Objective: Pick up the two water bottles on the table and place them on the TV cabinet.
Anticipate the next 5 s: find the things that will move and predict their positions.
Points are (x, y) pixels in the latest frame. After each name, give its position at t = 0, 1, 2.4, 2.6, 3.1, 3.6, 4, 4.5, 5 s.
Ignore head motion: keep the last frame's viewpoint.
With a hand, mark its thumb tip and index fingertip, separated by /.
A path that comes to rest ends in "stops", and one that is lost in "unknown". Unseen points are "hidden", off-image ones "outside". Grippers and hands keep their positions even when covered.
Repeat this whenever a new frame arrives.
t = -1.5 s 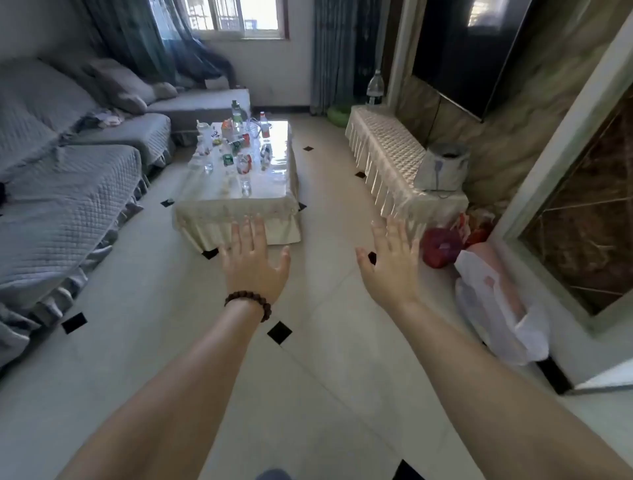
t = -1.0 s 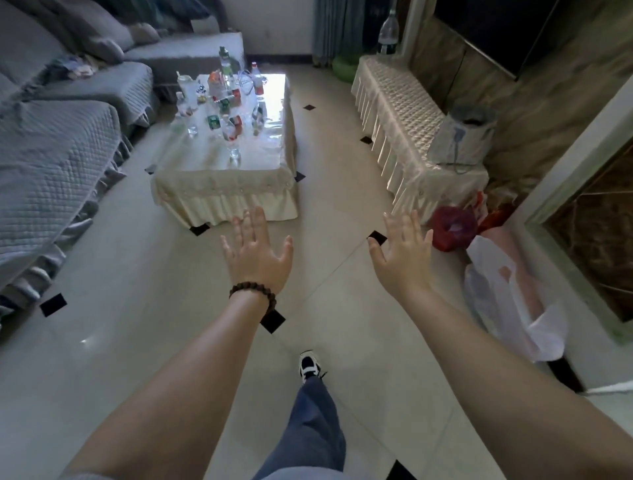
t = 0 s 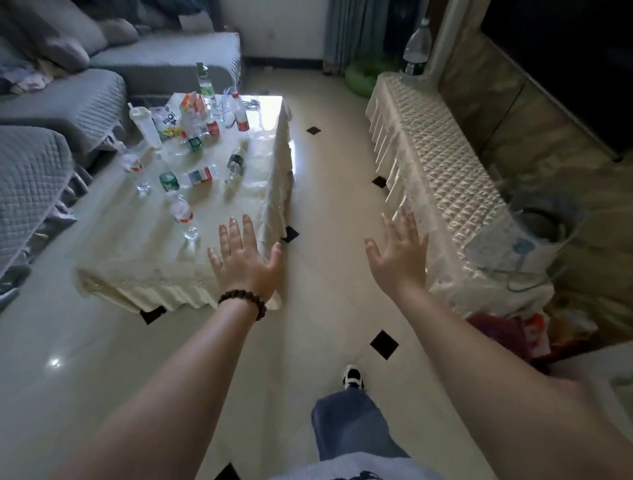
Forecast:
small clear bottle with white cap: (184, 216) (184, 216) (186, 219) (185, 218) (177, 202) (137, 139) (159, 96) (244, 66) (325, 46)
small green-label bottle: (167, 176) (167, 176) (167, 176) (167, 176) (161, 171) (154, 103) (190, 73) (291, 60) (375, 47)
left hand: (275, 243)/(244, 215) (199, 149)/(166, 146) (190, 198)/(172, 213) (186, 198)/(172, 209) (179, 181)/(165, 191) (150, 117)/(128, 124) (173, 79)/(150, 78) (256, 56)/(238, 52) (335, 36)/(322, 31)
right hand: (370, 237)/(386, 214) (241, 114)/(240, 103) (183, 164)/(172, 156) (179, 170)/(165, 154) (162, 165)/(151, 159) (151, 93)/(141, 83) (186, 63)/(184, 51) (283, 50)/(291, 41) (368, 39)/(382, 33)

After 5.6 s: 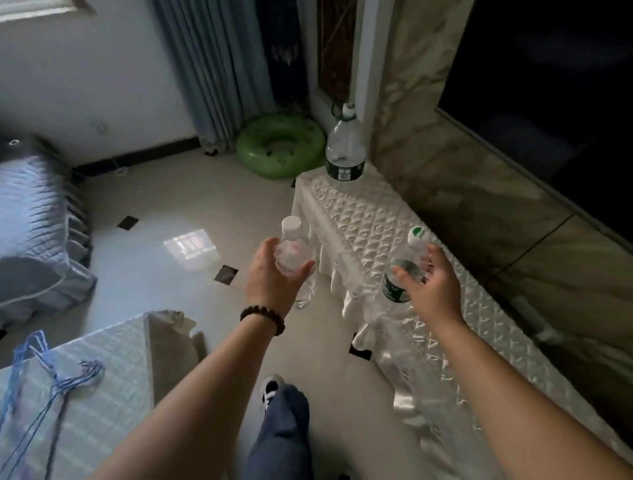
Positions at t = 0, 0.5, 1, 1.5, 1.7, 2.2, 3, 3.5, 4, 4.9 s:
small clear bottle with white cap: (295, 259) (297, 165) (344, 142) (370, 159) (373, 166) (368, 177) (368, 150) (368, 126) hidden hidden
small green-label bottle: (405, 269) (367, 188) (398, 170) (401, 170) (397, 175) (390, 186) (390, 185) (390, 185) hidden hidden
left hand: (314, 261)/(283, 239) (307, 171)/(292, 154) (352, 149)/(342, 136) (373, 163)/(368, 152) (376, 170)/(371, 159) (370, 181)/(367, 168) (381, 121)/(386, 108) (407, 169)/(429, 159) (386, 293)/(428, 298) outside
right hand: (393, 266)/(419, 243) (358, 182)/(382, 175) (392, 165)/(415, 166) (395, 166)/(411, 170) (391, 173)/(406, 175) (382, 186)/(399, 184) (402, 136)/(424, 138) (407, 200)/(431, 216) (335, 338)/(340, 381) outside

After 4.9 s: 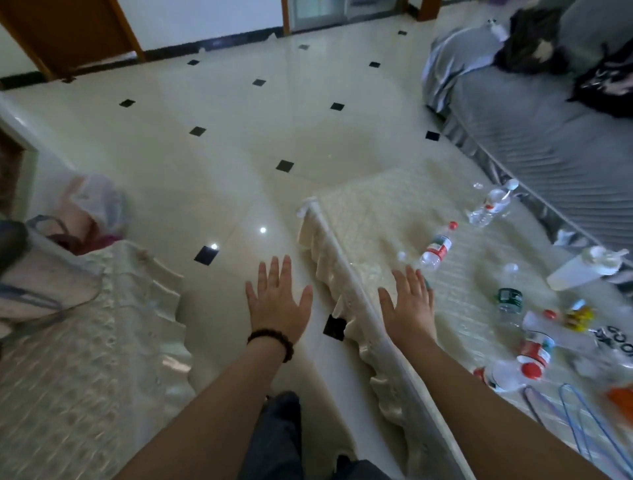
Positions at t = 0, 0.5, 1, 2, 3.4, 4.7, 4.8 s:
red-cap, red-label bottle: (438, 247) (438, 247) (438, 247) (438, 247) (455, 229) (444, 254) (429, 282)
tall green-label bottle: (408, 269) (408, 269) (408, 269) (415, 274) (483, 257) (375, 302) (343, 328)
left hand: (308, 282)/(283, 253) (323, 193)/(320, 170) (378, 193)/(384, 175) (408, 227)/(418, 217) (463, 234)/(459, 220) (425, 260)/(474, 255) (409, 285)/(465, 286)
right hand: (382, 286)/(395, 267) (386, 233)/(409, 231) (415, 247)/(438, 253) (411, 275)/(427, 271) (470, 252)/(493, 268) (387, 288)/(379, 334) (358, 314)/(340, 362)

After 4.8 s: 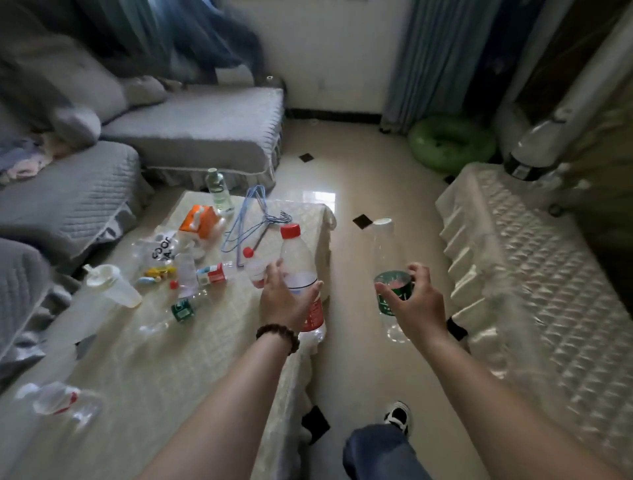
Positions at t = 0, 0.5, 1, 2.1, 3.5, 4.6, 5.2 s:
red-cap, red-label bottle: (301, 280) (461, 223) (537, 189) (522, 155) (516, 179) stops
tall green-label bottle: (393, 282) (549, 251) (617, 218) (569, 175) (540, 184) stops
left hand: (322, 281)/(284, 259) (486, 227)/(454, 200) (561, 193)/(533, 168) (533, 160)/(522, 144) (528, 170)/(516, 156) (502, 135)/(488, 124) (447, 186)/(421, 174)
right hand: (377, 283)/(404, 266) (534, 248)/(564, 246) (604, 213)/outside (562, 168)/(584, 173) (531, 177)/(552, 182) (542, 144)/(552, 141) (491, 182)/(493, 169)

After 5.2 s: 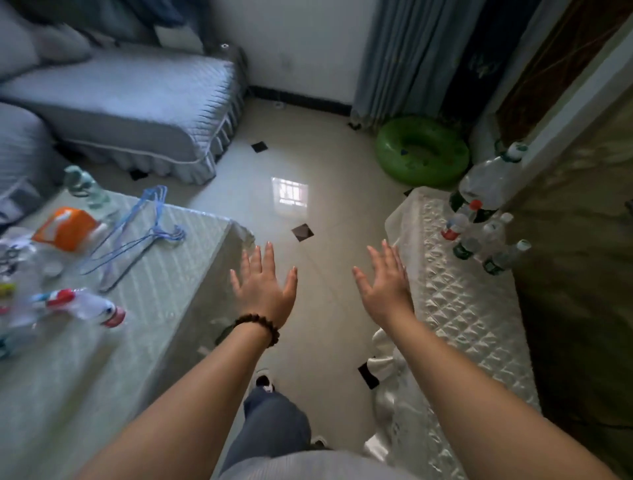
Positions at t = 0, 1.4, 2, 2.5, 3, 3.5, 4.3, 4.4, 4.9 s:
red-cap, red-label bottle: (89, 307) (89, 307) (89, 307) (60, 296) outside outside outside outside outside
tall green-label bottle: hidden outside outside outside outside (10, 346) outside outside outside
left hand: (292, 266)/(266, 239) outside outside outside outside outside outside outside outside
right hand: (356, 266)/(371, 243) outside (55, 311)/(77, 277) (41, 300)/(47, 284) outside outside outside outside outside

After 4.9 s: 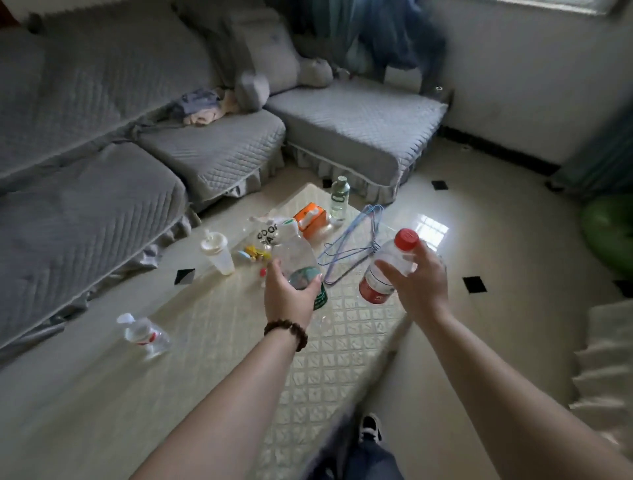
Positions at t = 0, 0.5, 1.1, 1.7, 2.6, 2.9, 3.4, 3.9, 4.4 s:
red-cap, red-label bottle: (387, 268) (593, 355) outside outside outside outside outside outside outside
tall green-label bottle: (303, 272) (474, 304) outside outside outside outside outside stops
left hand: (323, 273)/(286, 256) (507, 319)/(466, 278) outside outside outside outside outside outside outside
right hand: (377, 260)/(395, 242) (604, 343)/outside outside outside outside outside outside outside outside

